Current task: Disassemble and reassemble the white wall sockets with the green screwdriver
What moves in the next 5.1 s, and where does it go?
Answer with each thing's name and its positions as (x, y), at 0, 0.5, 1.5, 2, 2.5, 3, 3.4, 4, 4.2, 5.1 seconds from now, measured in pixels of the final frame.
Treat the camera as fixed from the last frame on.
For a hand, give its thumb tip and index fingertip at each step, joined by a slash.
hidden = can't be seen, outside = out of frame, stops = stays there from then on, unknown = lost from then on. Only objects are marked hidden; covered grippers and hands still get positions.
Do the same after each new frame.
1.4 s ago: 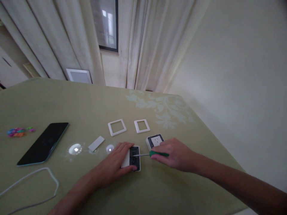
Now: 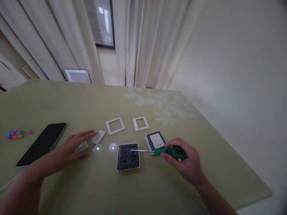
green-handled screwdriver: (161, 152) (153, 130) (147, 138) (147, 139) (142, 154) (149, 137) (140, 146) (145, 142) (143, 138) (146, 139)
dark gray switch module: (128, 156) (128, 156) (130, 157) (129, 158) (128, 161) (131, 157) (130, 159) (130, 158) (131, 160) (136, 164)
white plastic back box: (129, 162) (129, 162) (138, 161) (137, 162) (139, 162) (140, 162) (140, 163) (140, 164) (141, 164) (144, 167)
white switch rocker plate: (99, 137) (104, 139) (107, 132) stops
white switch rocker plate: (82, 147) (93, 139) (100, 134) stops
left hand: (91, 148)/(96, 133) (97, 142)/(101, 131) (133, 169)/(137, 146) (132, 170)/(136, 146) (133, 164)/(136, 148) (133, 167)/(137, 147) (133, 166)/(137, 146) (134, 167)/(137, 146) (134, 166)/(137, 146) (137, 148)/(134, 151)
right hand: (163, 153)/(167, 147) (144, 127)/(150, 120) (136, 139)/(140, 136) (140, 144)/(142, 140) (137, 158)/(133, 151) (139, 137)/(146, 137) (140, 143)/(137, 139) (139, 143)/(138, 141) (136, 146)/(131, 134) (136, 141)/(126, 127)

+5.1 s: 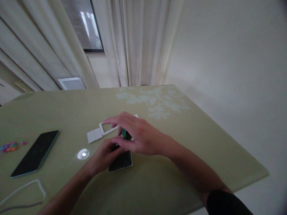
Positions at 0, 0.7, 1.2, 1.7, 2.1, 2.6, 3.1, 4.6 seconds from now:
green-handled screwdriver: (126, 135) (124, 136) (124, 136) (127, 138) (123, 135) (118, 135) (119, 134) (117, 143)
dark gray switch module: (121, 160) (121, 161) (120, 162) (120, 163) (119, 163) (130, 159) (129, 160) hidden
left hand: (126, 145)/(125, 149) (126, 146)/(121, 154) (127, 147)/(121, 152) (126, 146)/(121, 149) (127, 150)/(122, 150) (128, 168)/(131, 149) (129, 167)/(130, 149) unknown
right hand: (116, 138)/(104, 125) (114, 140)/(103, 127) (113, 141)/(103, 126) (113, 142)/(104, 127) (111, 142)/(105, 125) (106, 143)/(104, 127) (111, 141)/(105, 129) (105, 152)/(106, 137)

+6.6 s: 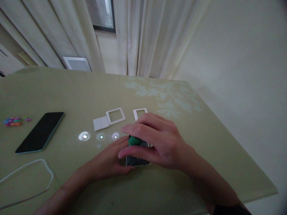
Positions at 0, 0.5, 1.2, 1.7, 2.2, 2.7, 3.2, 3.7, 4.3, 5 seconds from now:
green-handled screwdriver: (134, 141) (131, 151) (130, 143) (127, 155) (127, 146) (129, 144) (126, 142) (131, 144) (129, 139) (134, 141)
dark gray switch module: (138, 157) (140, 149) (138, 156) (138, 159) (137, 155) (139, 152) (139, 156) (143, 154) stops
left hand: (134, 165)/(141, 150) (135, 165)/(140, 148) (133, 165)/(139, 152) (134, 166)/(139, 151) (133, 164)/(140, 152) (134, 163)/(142, 148) (133, 170)/(137, 146) (132, 147)/(132, 151) (129, 149)/(130, 149) (126, 149)/(127, 156)
right hand: (121, 156)/(123, 134) (127, 169)/(116, 147) (126, 158)/(120, 139) (133, 153)/(116, 158) (125, 158)/(119, 145) (121, 163)/(120, 143) (131, 147)/(111, 142) (123, 159)/(114, 143) (122, 155)/(110, 137) (121, 153)/(106, 134)

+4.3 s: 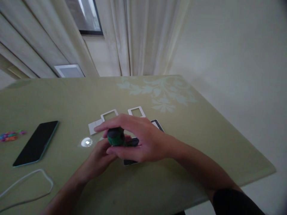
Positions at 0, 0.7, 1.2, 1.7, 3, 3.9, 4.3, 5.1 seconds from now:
green-handled screwdriver: (116, 137) (122, 138) (120, 135) (130, 136) (132, 123) (133, 123) (138, 119) (135, 120)
dark gray switch module: (132, 149) (132, 149) (132, 149) (134, 158) (105, 135) (105, 134) (110, 124) (108, 125)
left hand: (124, 148)/(126, 147) (122, 148)/(124, 154) (123, 147)/(122, 154) (128, 153)/(128, 145) (103, 130)/(118, 129) (107, 133)/(114, 131) (109, 130)/(114, 128) (107, 127)/(112, 126)
right hand: (109, 153)/(95, 137) (109, 151)/(92, 135) (106, 153)/(94, 131) (109, 151)/(94, 128) (114, 131)/(115, 124) (120, 128)/(120, 125) (122, 120)/(123, 119) (123, 121)/(121, 120)

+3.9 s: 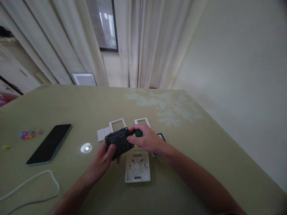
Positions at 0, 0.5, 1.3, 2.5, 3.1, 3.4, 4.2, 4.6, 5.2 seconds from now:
green-handled screwdriver: (140, 134) (144, 131) (142, 131) (140, 139) (143, 139) (146, 140) (161, 129) (177, 128) (194, 132)
dark gray switch module: (119, 143) (123, 135) (121, 135) (120, 160) (127, 166) (130, 170) (113, 150) (104, 154) (109, 145)
left hand: (117, 142)/(121, 141) (117, 139)/(122, 137) (116, 136)/(119, 135) (121, 146)/(125, 145) (115, 135)/(117, 135) (118, 127)/(120, 129) (114, 154)/(115, 137) (107, 158)/(108, 141) (116, 153)/(116, 132)
right hand: (127, 138)/(127, 135) (131, 131)/(131, 130) (130, 132)/(129, 130) (124, 146)/(122, 145) (127, 151)/(126, 148) (129, 150)/(128, 148) (141, 129)/(139, 126) (159, 117)/(158, 116) (204, 97)/(203, 121)

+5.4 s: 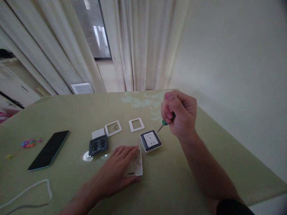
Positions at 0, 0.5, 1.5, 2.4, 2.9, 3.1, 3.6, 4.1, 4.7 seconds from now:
green-handled screwdriver: (165, 122) (170, 119) (162, 127) (137, 135) (133, 140) (134, 144) (140, 138) (141, 137) (144, 142)
white plastic back box: (134, 163) (115, 140) (107, 136) stops
white wall socket with dark rim: (151, 141) (151, 141) (147, 148) (131, 152) (130, 157) (130, 159) (131, 156) (130, 157) (129, 157)
left hand: (136, 176)/(139, 147) (119, 146)/(119, 131) (147, 158)/(148, 139) (132, 164)/(133, 143) unknown
right hand: (166, 92)/(173, 112) (171, 89)/(176, 111) (157, 101)/(164, 120) (129, 119)/(139, 133) (118, 146)/(130, 154) (124, 131)/(131, 135) (131, 141)/(137, 140) (131, 143)/(145, 137) (136, 139)/(149, 135)

